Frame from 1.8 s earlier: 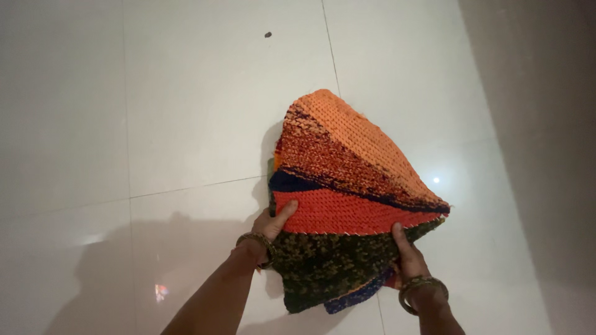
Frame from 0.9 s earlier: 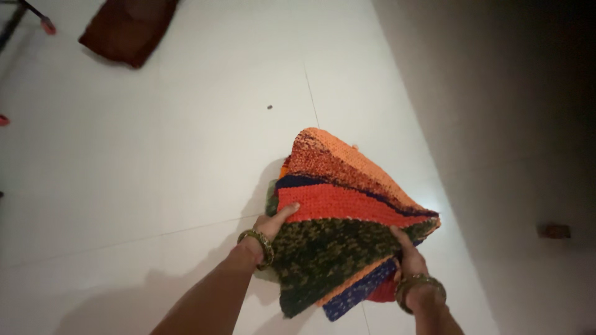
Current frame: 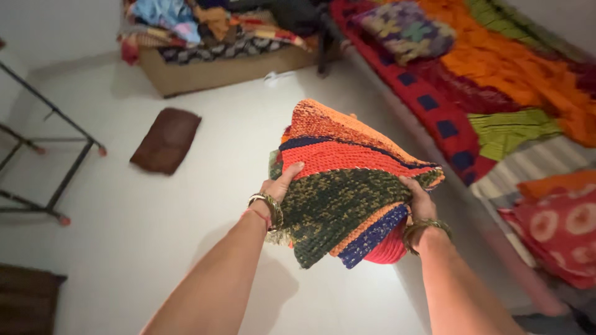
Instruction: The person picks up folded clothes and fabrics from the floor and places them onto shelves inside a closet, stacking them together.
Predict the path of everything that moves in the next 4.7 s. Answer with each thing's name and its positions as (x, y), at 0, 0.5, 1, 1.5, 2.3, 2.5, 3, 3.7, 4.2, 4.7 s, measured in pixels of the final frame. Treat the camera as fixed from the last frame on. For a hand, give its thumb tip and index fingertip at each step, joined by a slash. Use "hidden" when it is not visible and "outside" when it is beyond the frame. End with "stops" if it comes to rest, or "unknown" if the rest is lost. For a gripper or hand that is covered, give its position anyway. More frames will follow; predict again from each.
multicolored knitted mat: (346, 179) (372, 149) (443, 146) (563, 205) outside hidden hidden hidden hidden hidden
stack of folded red fabrics: (384, 249) (405, 223) (456, 247) outside hidden hidden hidden hidden hidden hidden
left hand: (300, 163)/(292, 182) (322, 135)/(305, 155) (383, 111)/(383, 133) (491, 134)/(479, 157) outside unknown
right hand: (404, 175)/(395, 178) (437, 145)/(424, 148) (546, 164)/(525, 165) outside unknown

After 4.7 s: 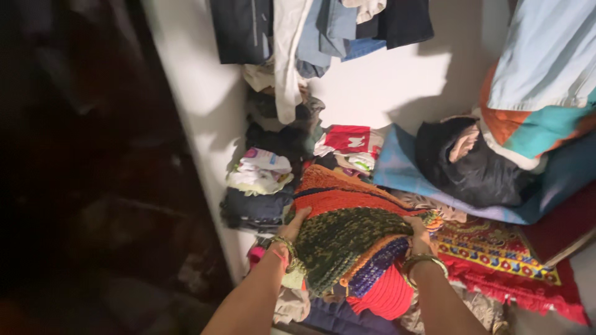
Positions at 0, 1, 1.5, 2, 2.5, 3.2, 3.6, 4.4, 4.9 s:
multicolored knitted mat: (350, 221) (348, 178) (342, 179) (343, 209) (340, 199) (336, 166) (335, 142) (375, 144) (368, 137)
stack of folded red fabrics: (380, 294) (367, 214) (359, 207) (349, 185) (340, 165) stops
left hand: (308, 209)/(305, 225) (314, 172)/(311, 186) (313, 176)/(314, 186) (314, 205)/(300, 217) (314, 198)/(300, 198) (333, 153)/(335, 149) (322, 138)/(308, 116) (361, 133)/(353, 136) (359, 139)/(358, 144)
right hand: (409, 214)/(406, 226) (387, 171)/(386, 174) (379, 175)/(375, 179) (377, 219)/(374, 230) (371, 206)/(387, 218) (342, 144)/(355, 138) (345, 115)/(348, 109) (394, 119)/(412, 122) (359, 110)/(368, 104)

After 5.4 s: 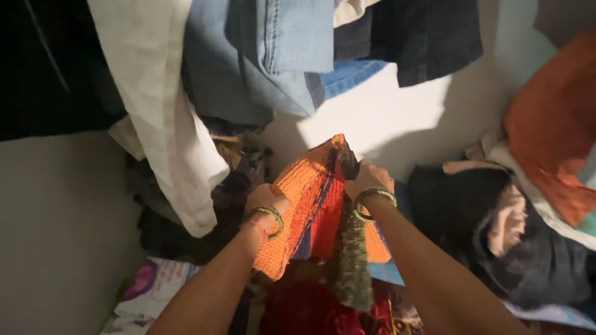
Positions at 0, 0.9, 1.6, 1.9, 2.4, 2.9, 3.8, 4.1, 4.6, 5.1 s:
multicolored knitted mat: (324, 209) (324, 189) (318, 194) (322, 191) (324, 190) (330, 194) (327, 203) stops
left hand: (286, 197)/(279, 195) (308, 231)/(299, 208) (291, 240)/(283, 232) (294, 226)/(278, 228) (285, 216)/(286, 226) (303, 240)/(306, 241) outside/(290, 301) outside/(305, 334) outside outside
right hand: (350, 182)/(361, 171) (340, 224)/(341, 213) (327, 252)/(335, 231) (328, 253)/(325, 224) (330, 248)/(329, 212) (361, 238)/(345, 217) outside/(357, 295) outside/(317, 332) outside outside

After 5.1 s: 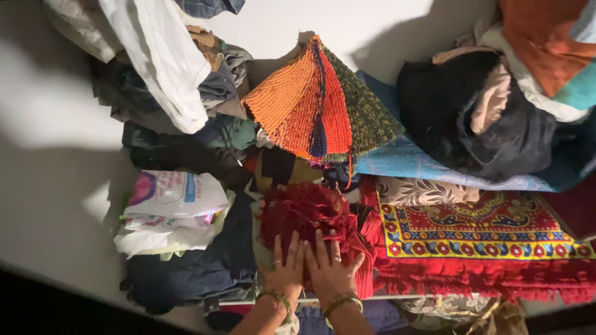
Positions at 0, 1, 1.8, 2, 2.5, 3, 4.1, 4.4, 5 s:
left hand: (296, 285)/(302, 239) (300, 266)/(302, 222) (293, 243)/(302, 227) (309, 219)/(310, 213) (377, 235)/(382, 227) (486, 289)/(484, 285) outside unknown
right hand: (311, 273)/(307, 237) (314, 242)/(310, 218) (306, 250)/(312, 224) (339, 238)/(338, 222) (436, 263)/(435, 248) outside unknown

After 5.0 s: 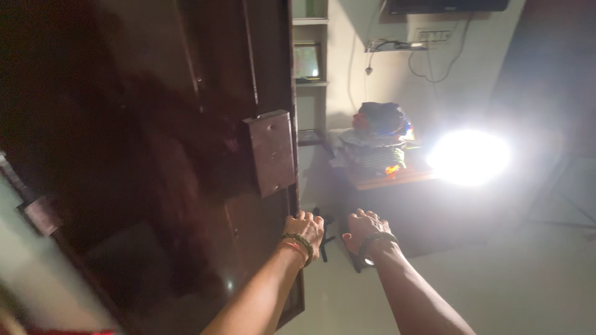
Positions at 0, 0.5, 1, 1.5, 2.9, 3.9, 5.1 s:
left hand: (311, 251)/(315, 219) (334, 215)/(336, 192) (351, 190)/(353, 176) (366, 168)/(366, 155) (368, 125)/(363, 118) (362, 150)/(360, 147) (356, 121)/(365, 121)
right hand: (347, 236)/(354, 225) (370, 212)/(376, 202) (390, 186)/(392, 182) (409, 160)/(405, 152) (381, 115)/(386, 99) (382, 129)/(380, 105) (378, 112)/(382, 102)

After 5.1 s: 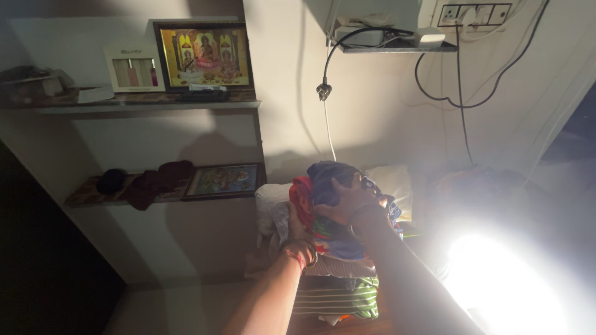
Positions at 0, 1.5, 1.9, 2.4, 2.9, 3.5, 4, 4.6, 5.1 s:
bundle of blue and multicolored clothes: (343, 212) (352, 196) (321, 216) outside outside hidden hidden hidden hidden
left hand: (287, 202)/(311, 196) (273, 173)/(297, 167) (213, 202)/(266, 174) outside/(228, 276) outside unknown
right hand: (316, 212)/(334, 179) (343, 139)/(355, 126) (264, 168)/(294, 141) outside/(192, 291) unknown

